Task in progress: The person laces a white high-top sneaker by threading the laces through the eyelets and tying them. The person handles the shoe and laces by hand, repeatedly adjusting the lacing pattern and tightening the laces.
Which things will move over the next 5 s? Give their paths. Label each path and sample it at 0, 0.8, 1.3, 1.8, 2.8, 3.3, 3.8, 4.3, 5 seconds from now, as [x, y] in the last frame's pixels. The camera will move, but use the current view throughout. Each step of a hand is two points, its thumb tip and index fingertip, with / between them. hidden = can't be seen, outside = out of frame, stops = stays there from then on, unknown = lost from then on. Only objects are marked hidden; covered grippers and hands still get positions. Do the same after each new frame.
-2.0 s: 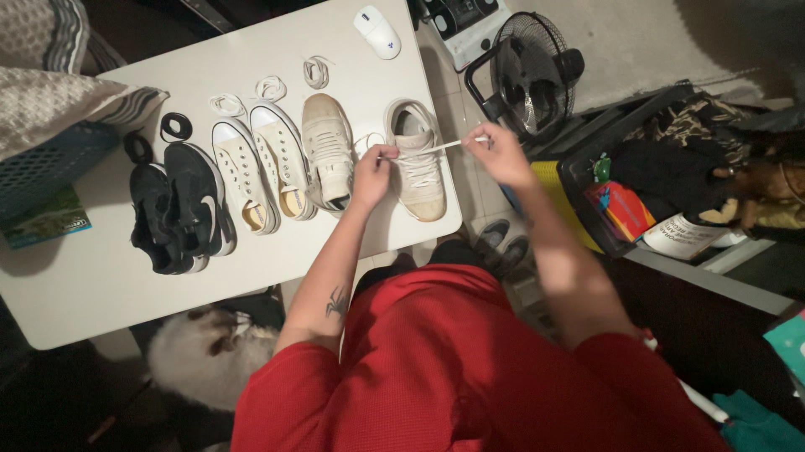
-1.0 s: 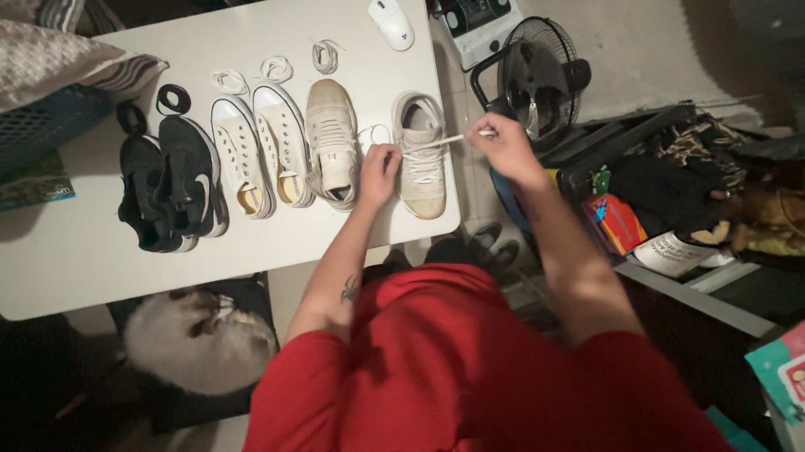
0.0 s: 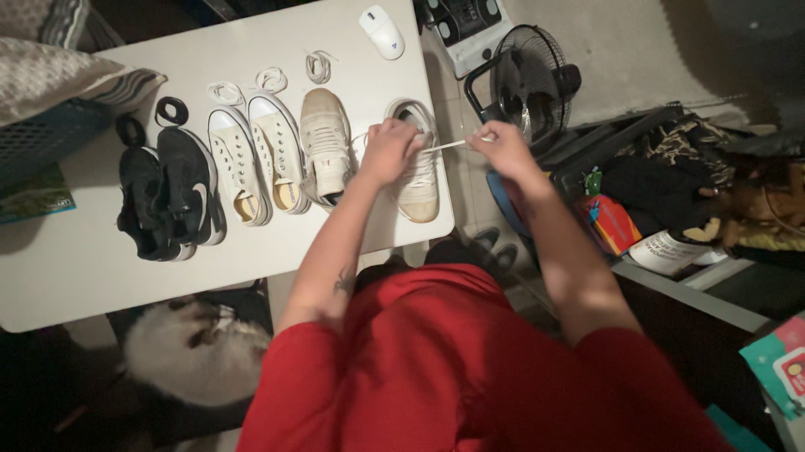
white high-top sneaker: [415, 163] [408, 163] [400, 164] [393, 167] [388, 166] [389, 166] [411, 166] [417, 163] [417, 163]
white shoelace: [430, 149] [432, 142] [421, 141] [411, 148] [421, 134] [423, 136] [429, 161] [411, 172] [421, 171]
left hand: [420, 143]/[416, 137] [391, 140]/[391, 137] [390, 142]/[386, 137] [370, 142]/[373, 142] [375, 147]/[379, 138] [382, 149]/[374, 125] [404, 138]/[403, 124] [394, 212]/[412, 205] [412, 208]/[422, 209]
right hand: [468, 139]/[476, 142] [522, 98]/[522, 104] [476, 100]/[475, 102] [432, 127]/[438, 129] [514, 83]/[504, 86] [529, 76]/[524, 87] [451, 141]/[445, 149] [395, 284]/[398, 287] [443, 202]/[444, 208]

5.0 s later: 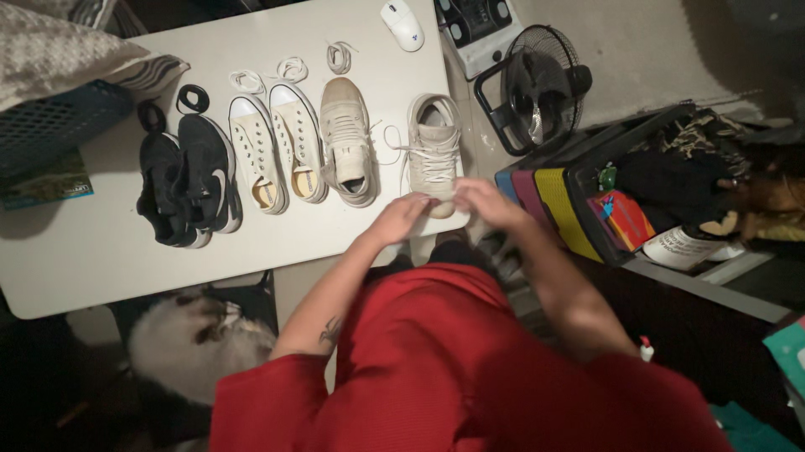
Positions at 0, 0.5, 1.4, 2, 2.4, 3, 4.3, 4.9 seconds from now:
white high-top sneaker: [435, 154] [435, 154] [439, 158] [440, 156] [439, 156] [437, 152] [421, 151] [407, 310]
white shoelace: [434, 166] [433, 165] [433, 160] [434, 153] [433, 155] [433, 152] [416, 145] [413, 233]
left hand: [424, 201]/[433, 204] [432, 200]/[437, 185] [423, 167]/[422, 161] [422, 159]/[422, 152] [430, 159]/[428, 152] [431, 153]/[427, 148] [397, 153]/[391, 142] [378, 221]/[374, 209]
right hand: [455, 196]/[456, 202] [436, 197]/[443, 193] [452, 156]/[453, 132] [449, 156]/[452, 151] [440, 157]/[442, 151] [438, 161]/[441, 148] [433, 102]/[437, 87] [416, 157]/[377, 126]

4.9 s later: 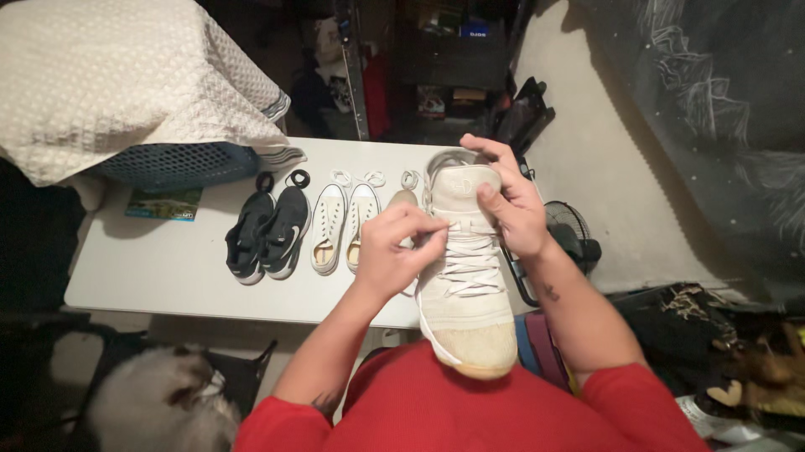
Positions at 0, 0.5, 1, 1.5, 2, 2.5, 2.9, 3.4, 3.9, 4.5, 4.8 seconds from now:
white high-top sneaker: [465, 260] [468, 264] [481, 264] [485, 258] [479, 254] [477, 256] [476, 257] [462, 258] [444, 256] [413, 253] [448, 269]
white shoelace: [464, 246] [470, 252] [485, 254] [488, 249] [481, 248] [479, 250] [481, 249] [471, 260] [450, 250] [463, 241] [470, 237]
left hand: [443, 234]/[444, 223] [450, 241]/[453, 228] [471, 238]/[469, 228] [474, 234]/[475, 223] [464, 229]/[467, 218] [468, 232]/[470, 221] [469, 237]/[471, 223] [460, 248]/[470, 232] [455, 224]/[455, 212] [508, 241]/[521, 228] [433, 218]/[405, 180]
right hand: [482, 187]/[459, 176] [490, 203]/[474, 199] [505, 209]/[497, 209] [508, 204]/[496, 192] [501, 201]/[489, 193] [498, 210]/[494, 197] [490, 207]/[496, 202] [473, 206]/[483, 207] [457, 206]/[462, 200] [439, 257]/[433, 205] [472, 222]/[470, 208]

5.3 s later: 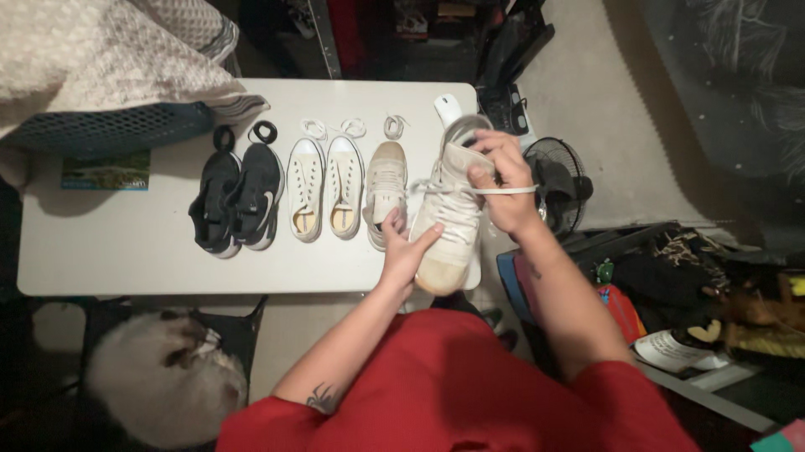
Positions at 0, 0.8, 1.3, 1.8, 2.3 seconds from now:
left hand: [440, 228]/[397, 209] [447, 227]/[430, 189] [450, 228]/[432, 192] [447, 225]/[418, 190] [452, 231]/[432, 193]
right hand: [470, 169]/[475, 168] [492, 197]/[495, 190] [490, 179]/[495, 178] [495, 168]/[503, 170] [551, 138]/[543, 145]

